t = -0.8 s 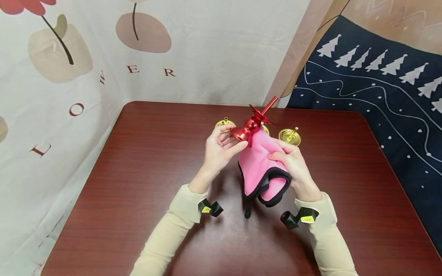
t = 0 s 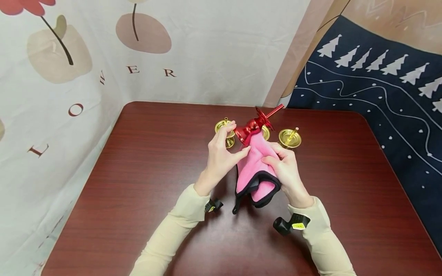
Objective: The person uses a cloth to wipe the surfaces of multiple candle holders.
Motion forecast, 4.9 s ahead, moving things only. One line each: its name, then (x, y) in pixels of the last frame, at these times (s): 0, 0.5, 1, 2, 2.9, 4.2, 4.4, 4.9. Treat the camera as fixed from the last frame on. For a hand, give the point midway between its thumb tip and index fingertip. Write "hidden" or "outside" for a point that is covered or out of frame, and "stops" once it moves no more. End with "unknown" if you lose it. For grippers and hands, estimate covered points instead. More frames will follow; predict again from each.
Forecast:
red metal candle holder: (254, 126) (264, 122) (254, 122) (247, 136) (203, 128) (187, 134) stops
pink cloth with black trim: (257, 170) (259, 154) (264, 157) (259, 169) (282, 164) (321, 180) (323, 185) (322, 185)
left hand: (238, 137) (241, 141) (236, 137) (240, 139) (199, 133) (182, 136) stops
right hand: (256, 151) (255, 145) (260, 147) (258, 149) (288, 150) (330, 174) (331, 180) (334, 181)

